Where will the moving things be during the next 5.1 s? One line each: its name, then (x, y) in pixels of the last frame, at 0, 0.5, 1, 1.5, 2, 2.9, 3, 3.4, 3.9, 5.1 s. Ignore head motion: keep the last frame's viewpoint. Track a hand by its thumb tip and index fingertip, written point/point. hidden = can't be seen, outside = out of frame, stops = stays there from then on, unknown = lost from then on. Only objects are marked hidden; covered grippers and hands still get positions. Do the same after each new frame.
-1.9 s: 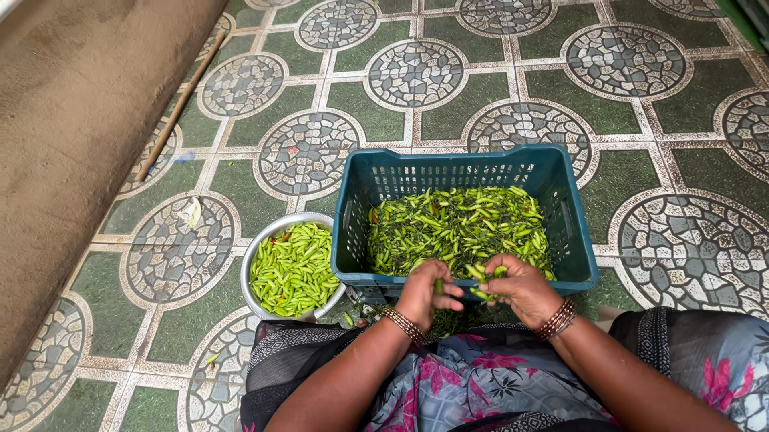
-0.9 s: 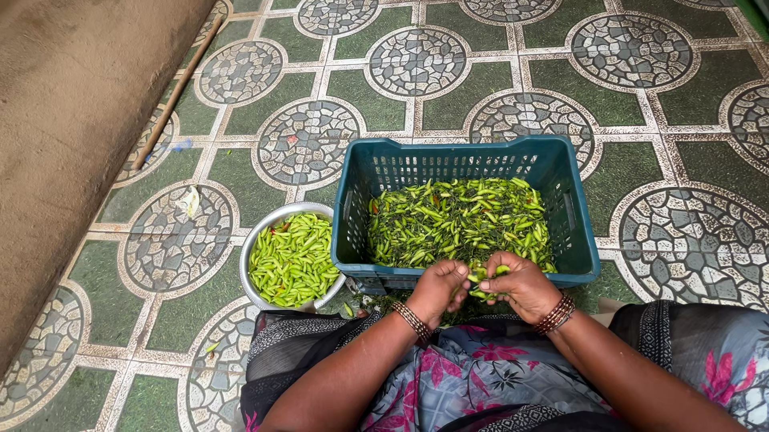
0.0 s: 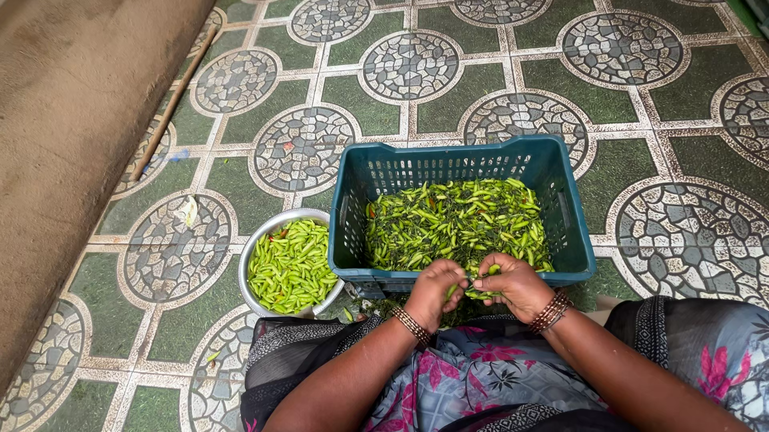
handful of green chilies: (478, 283) (477, 292) (478, 290) (470, 299) (470, 300) (472, 302) (471, 301) (478, 298) (477, 312) (469, 294)
left hand: (459, 273)/(459, 274) (467, 273)/(465, 275) (451, 263)/(447, 260) (461, 267)/(465, 268) (458, 272)/(461, 281) (465, 274)/(462, 283) (460, 274)/(455, 282) (448, 268)/(453, 269) (474, 293)/(473, 288) (461, 264)/(459, 271)
right hand: (479, 281)/(482, 277) (476, 290)/(479, 285) (476, 286)/(475, 280) (469, 299)/(465, 295) (467, 297)/(464, 294) (468, 295)/(463, 293) (467, 294)/(463, 291) (470, 291)/(462, 285) (464, 308)/(452, 286) (465, 291)/(463, 293)

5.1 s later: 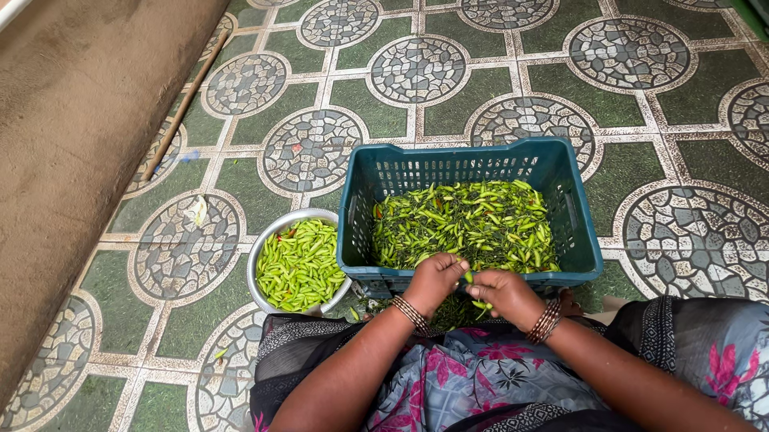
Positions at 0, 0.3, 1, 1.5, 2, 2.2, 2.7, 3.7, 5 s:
handful of green chilies: (476, 294) (469, 290) (476, 299) (475, 287) (472, 292) (465, 281) (491, 291) (484, 286) (487, 284)
left hand: (468, 264)/(466, 271) (463, 266)/(458, 278) (462, 264)/(456, 267) (468, 264)/(459, 271) (467, 274)/(460, 275) (458, 256)/(458, 267) (448, 269)/(451, 266) (470, 273)/(460, 272) (477, 285)/(465, 284)
right hand: (472, 291)/(470, 293) (467, 296)/(477, 294) (469, 296)/(462, 285) (471, 289)/(481, 288) (469, 288)/(477, 288) (461, 298)/(470, 298) (487, 261)/(481, 272) (488, 265)/(479, 268) (483, 273)/(482, 274)

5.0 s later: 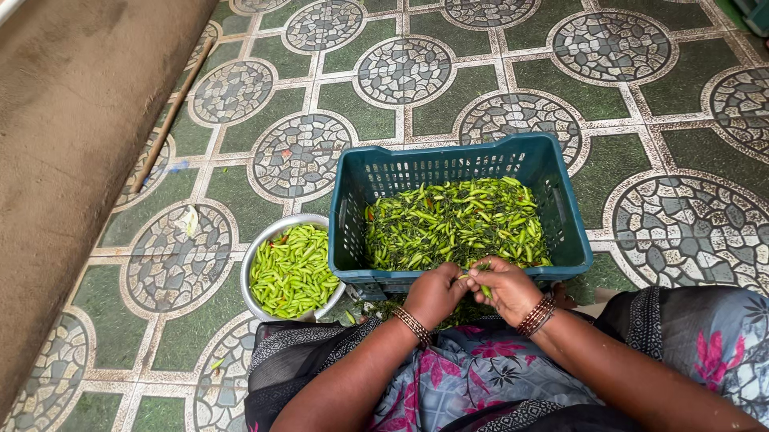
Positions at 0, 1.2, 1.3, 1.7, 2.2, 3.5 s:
handful of green chilies: (481, 281) (482, 277) (484, 277) (471, 295) hidden hidden
left hand: (470, 282)/(459, 282) (492, 313)/(481, 311) (494, 320)/(477, 315) (481, 294)/(476, 299) (387, 258)/(386, 257) (329, 210)/(327, 211)
right hand: (476, 270)/(475, 271) (475, 273)/(475, 268) (479, 268)/(478, 263) (473, 270)/(474, 265) (505, 246)/(509, 240) (484, 273)/(477, 264)

